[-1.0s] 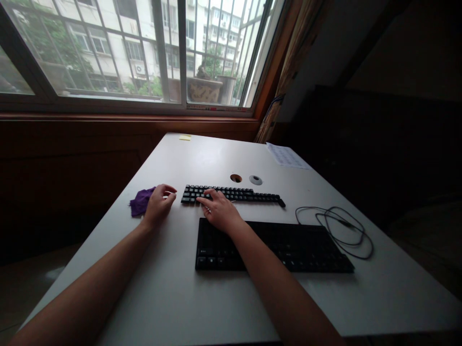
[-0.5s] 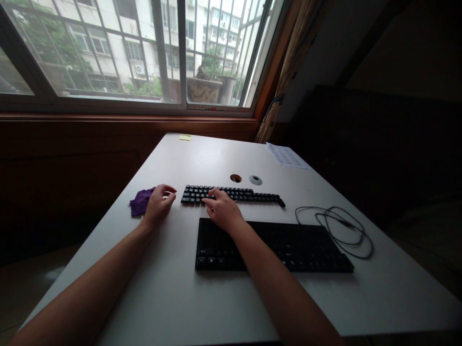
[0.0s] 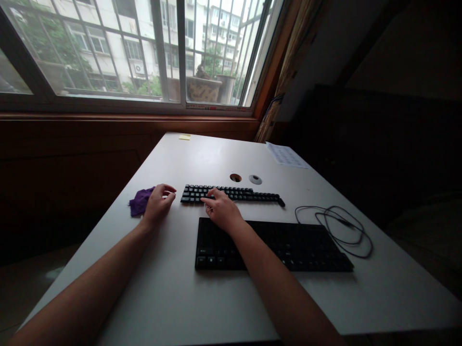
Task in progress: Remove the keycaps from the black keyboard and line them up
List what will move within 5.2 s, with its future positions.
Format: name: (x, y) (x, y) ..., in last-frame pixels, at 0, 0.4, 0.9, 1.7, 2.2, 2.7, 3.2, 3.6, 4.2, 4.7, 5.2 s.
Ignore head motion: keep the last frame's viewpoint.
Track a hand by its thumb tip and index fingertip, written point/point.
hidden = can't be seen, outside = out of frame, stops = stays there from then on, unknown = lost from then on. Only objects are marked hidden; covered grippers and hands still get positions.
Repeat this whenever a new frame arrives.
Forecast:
wire keycap puller: (210, 210) (210, 210) (208, 209) (207, 210) (207, 210) (210, 209) (210, 209) (210, 209) (212, 205) (236, 195) (249, 223)
left hand: (175, 194)/(175, 192) (175, 194)/(175, 192) (175, 194)/(175, 192) (176, 194)/(176, 193) (175, 194)/(176, 193) (175, 194)/(176, 193) (175, 194)/(176, 192) (175, 194)/(175, 192) (175, 194)/(175, 192) (176, 195)/(177, 193) (185, 203)/(188, 202)
right hand: (208, 207)/(201, 200) (207, 206)/(201, 200) (204, 206)/(198, 198) (203, 207)/(198, 200) (203, 207)/(198, 199) (206, 206)/(201, 202) (207, 205)/(202, 200) (208, 206)/(203, 203) (208, 202)/(203, 198) (227, 185)/(228, 204) (240, 216)/(244, 238)

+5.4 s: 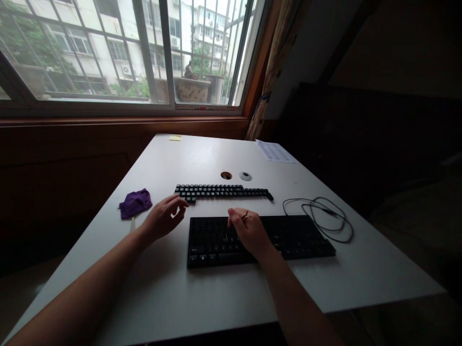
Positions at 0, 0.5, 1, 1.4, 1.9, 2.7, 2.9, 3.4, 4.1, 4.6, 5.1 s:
wire keycap puller: (238, 219) (235, 226) (233, 227) (232, 224) (235, 219) (232, 222) (229, 222) (225, 221) (223, 220) stops
black keycap: hidden hidden hidden hidden (229, 237) (218, 232) (213, 230) (205, 227) (208, 223) (204, 223) (202, 223)
left hand: (182, 211)/(187, 211) (190, 223)/(196, 225) (191, 225)/(196, 225) (191, 225)/(197, 225) (191, 226)/(198, 227) (198, 232)/(205, 227) (201, 236)/(208, 225) (201, 233)/(206, 225) (202, 230)/(205, 223) (200, 231)/(202, 217) (200, 231)/(201, 222)
right hand: (230, 212)/(233, 229) (227, 218)/(235, 236) (223, 220)/(237, 235) (224, 215)/(230, 235) (228, 208)/(229, 232) (234, 204)/(224, 223) (234, 203)/(221, 221) (228, 207)/(216, 220) (224, 210)/(213, 217) stops

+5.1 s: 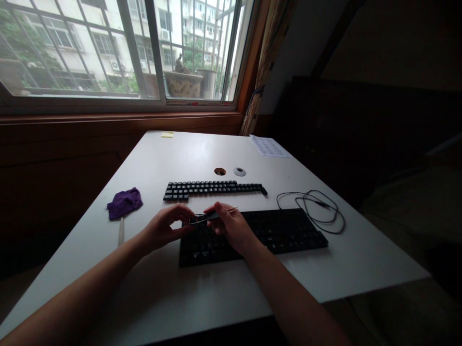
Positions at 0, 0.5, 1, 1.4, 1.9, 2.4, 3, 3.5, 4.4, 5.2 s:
wire keycap puller: (213, 215) (211, 216) (209, 214) (207, 214) (209, 212) (209, 213) (207, 218) (207, 213) (220, 208) (223, 208)
black keycap: (193, 220) (192, 220) (192, 215) (192, 214) (192, 212) (192, 213) (191, 213) (188, 212) (189, 208) (182, 207)
left hand: (191, 228)/(192, 220) (192, 227)/(193, 219) (192, 222)/(194, 213) (193, 219)/(195, 208) (191, 217)/(189, 205) (193, 219)/(192, 204) (192, 218)/(191, 206) (192, 218)/(190, 206) (191, 214)/(186, 205) (188, 213)/(180, 206)
right hand: (217, 204)/(205, 213) (216, 204)/(205, 212) (214, 206)/(205, 214) (210, 209)/(201, 212) (214, 205)/(203, 209) (215, 205)/(203, 209) (204, 217)/(198, 213) (208, 211)/(200, 210) (222, 202)/(213, 204) (224, 202)/(214, 207)

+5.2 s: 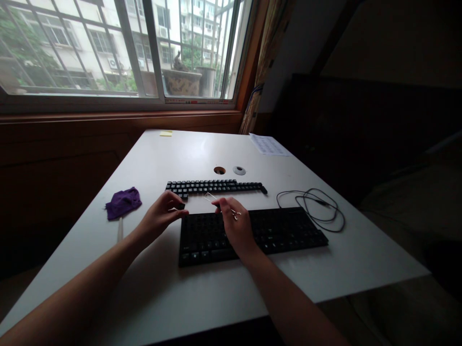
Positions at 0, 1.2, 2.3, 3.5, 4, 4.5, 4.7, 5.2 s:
right hand: (224, 201)/(213, 206) (217, 204)/(210, 210) (216, 205)/(210, 211) stops

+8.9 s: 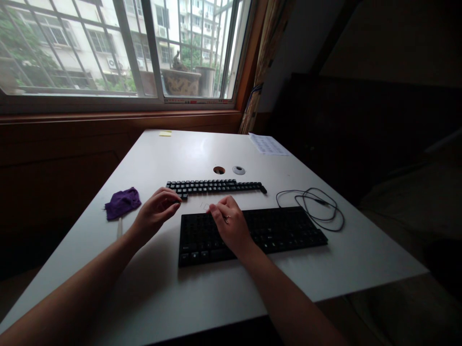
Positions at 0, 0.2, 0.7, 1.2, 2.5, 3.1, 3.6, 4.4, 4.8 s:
wire keycap puller: (217, 210) (216, 210) (221, 209) (229, 211) (216, 212) (203, 200) (204, 200) (200, 202) (199, 202)
black keycap: (178, 201) (179, 202) (182, 204) (185, 208) (202, 208) (195, 200) (194, 199) (191, 197) (190, 196)
left hand: (180, 206)/(181, 203) (181, 207)/(181, 205) (182, 208)/(184, 204) (183, 212)/(184, 206) (176, 204)/(180, 201) (155, 191)/(156, 188) (162, 196)/(162, 192) stops
right hand: (213, 207)/(209, 215) (213, 207)/(209, 214) (218, 204)/(212, 210) (227, 203)/(221, 210) (206, 212)/(203, 207) (197, 201)/(197, 199) (199, 199)/(197, 198) (196, 202)/(192, 197) (195, 202)/(191, 196)

